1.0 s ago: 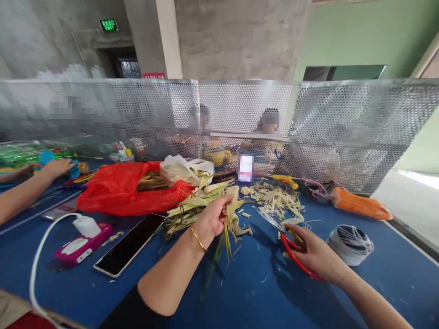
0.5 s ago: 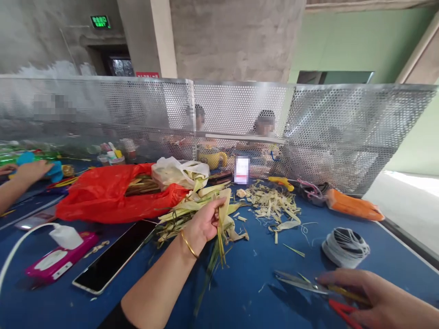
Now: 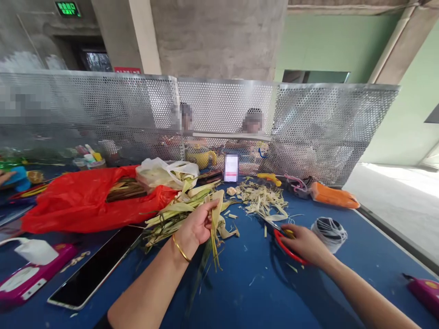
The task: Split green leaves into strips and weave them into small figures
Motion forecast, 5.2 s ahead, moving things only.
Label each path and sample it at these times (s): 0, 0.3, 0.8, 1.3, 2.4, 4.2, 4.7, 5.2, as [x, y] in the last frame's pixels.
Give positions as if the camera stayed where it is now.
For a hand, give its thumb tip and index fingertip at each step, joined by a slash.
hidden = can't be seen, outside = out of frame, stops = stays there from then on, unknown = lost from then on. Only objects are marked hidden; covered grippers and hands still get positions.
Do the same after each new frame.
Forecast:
scissors with red and yellow handles: [281, 234] [276, 222] [290, 239] [376, 314] [350, 297] hidden hidden hidden
bunch of pale green leaf strips: [215, 222] [216, 223] [217, 222] [219, 225] [222, 223] [243, 240] [240, 237] [246, 240]
left hand: [222, 201]/[213, 209] [221, 202]/[214, 208] [224, 203]/[217, 209] [227, 204]/[220, 209] [227, 206]/[220, 212] [251, 224]/[240, 229] [249, 222]/[239, 227] [251, 225]/[243, 231]
right hand: [279, 236]/[277, 228] [274, 222]/[271, 218] [290, 244]/[283, 236] [381, 328]/[364, 292] [273, 240]/[270, 244] unknown

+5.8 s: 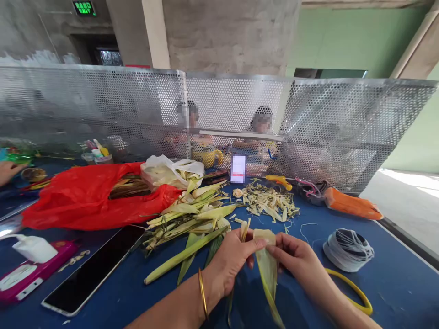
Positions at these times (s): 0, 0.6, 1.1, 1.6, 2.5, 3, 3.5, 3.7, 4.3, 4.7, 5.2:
bunch of pale green leaf strips: [263, 262] [270, 273] [268, 276] [267, 271] [268, 267] [245, 240] [247, 241] [268, 262] [275, 272] [276, 273] [278, 276]
left hand: [271, 240]/[265, 246] [277, 244]/[269, 256] [272, 245]/[269, 258] [272, 239]/[266, 252] [274, 240]/[265, 251] [249, 216]/[239, 224] [255, 221]/[245, 231] [279, 243]/[266, 251] [277, 242]/[270, 249] [277, 245]/[272, 252] [277, 245]/[272, 252]
right hand: [264, 245]/[273, 255] [272, 242]/[275, 252] [272, 244]/[277, 257] [271, 243]/[276, 253] [275, 245]/[279, 255] unknown

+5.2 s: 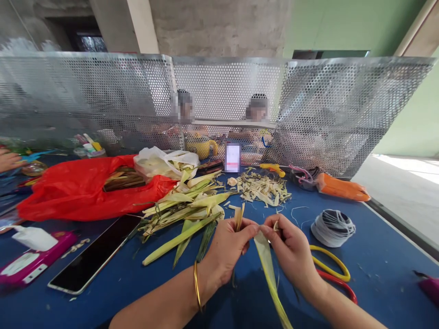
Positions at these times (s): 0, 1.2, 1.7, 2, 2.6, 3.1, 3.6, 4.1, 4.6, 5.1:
bunch of pale green leaf strips: [262, 251] [257, 245] [224, 207] [210, 214] [284, 243] [273, 245] [266, 257] [262, 253] [271, 265] [260, 265]
left hand: [262, 225]/[259, 232] [256, 220]/[253, 230] [229, 195]/[228, 205] [219, 189]/[215, 199] [213, 195]/[208, 200] [286, 240]/[277, 247] [281, 242]/[276, 256] [273, 237]/[272, 250] [279, 249]/[285, 259] [276, 246]/[274, 258]
right hand: [263, 225]/[266, 233] [262, 238]/[267, 248] unknown

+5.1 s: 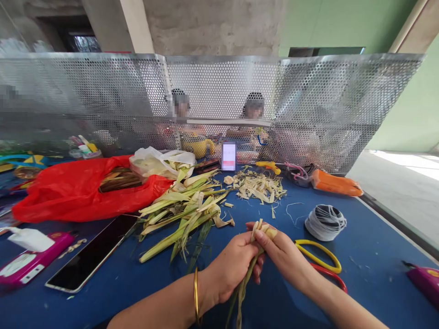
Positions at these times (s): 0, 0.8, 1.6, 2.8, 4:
scissors with red and yellow handles: [312, 257] [312, 257] [312, 257] [295, 252] [288, 244]
bunch of pale green leaf strips: [252, 259] [257, 259] [253, 252] [232, 233] [246, 265]
left hand: [268, 240]/[266, 252] [263, 241]/[271, 249] [264, 229]/[265, 252] [252, 213]/[258, 227] [270, 236]/[266, 251]
right hand: [254, 230]/[243, 235] [263, 222]/[265, 229] [261, 221]/[264, 230] [317, 266]/[295, 245] [275, 249]/[261, 221]

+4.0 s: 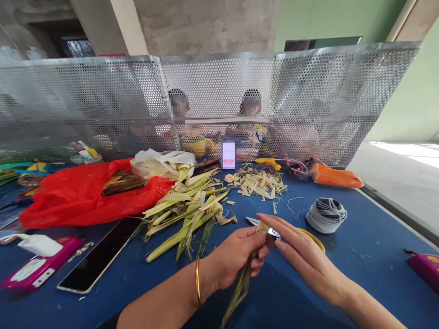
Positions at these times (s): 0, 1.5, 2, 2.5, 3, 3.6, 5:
bunch of pale green leaf strips: [250, 260] [243, 223] [245, 230] [247, 233] [245, 227] [246, 216] [253, 223]
left hand: [271, 231]/[268, 245] [235, 199]/[237, 205] [234, 198]/[229, 208] [244, 212]/[247, 233] [241, 210]/[241, 218] [224, 199]/[224, 195] [249, 221]/[249, 236]
right hand: [277, 243]/[262, 217] [246, 231]/[250, 243] [246, 240]/[251, 252] [241, 242]/[239, 220] [253, 235]/[254, 242] [265, 226]/[267, 236] [269, 222]/[260, 209]

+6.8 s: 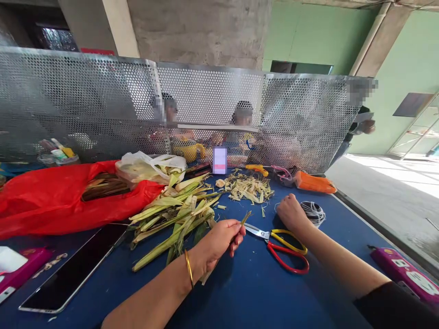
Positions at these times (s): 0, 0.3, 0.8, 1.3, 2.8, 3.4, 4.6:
scissors with red and yellow handles: [274, 240] [274, 240] [274, 240] [274, 240] [293, 259] [296, 250] [302, 256]
bunch of pale green leaf strips: [226, 245] [227, 246] [227, 250] [232, 262] [222, 244] [222, 245] [235, 248]
spool of grey-white string: [311, 214] [311, 214] [291, 210] [278, 208] [313, 216] stops
thin piece of white string: [276, 207] [277, 208] [273, 215] [258, 228] [249, 223] [248, 223] [268, 206]
left hand: [244, 225]/[244, 235] [240, 227]/[244, 235] [239, 227]/[243, 232] [248, 236]/[249, 239] [233, 221]/[236, 222] [234, 221]/[236, 224] [257, 227]/[256, 239]
right hand: [281, 209]/[283, 215] [285, 204]/[281, 205] [266, 234]/[266, 241] [246, 282]/[244, 281] [300, 277]/[288, 259] [292, 243]/[286, 253] [249, 221]/[251, 228]

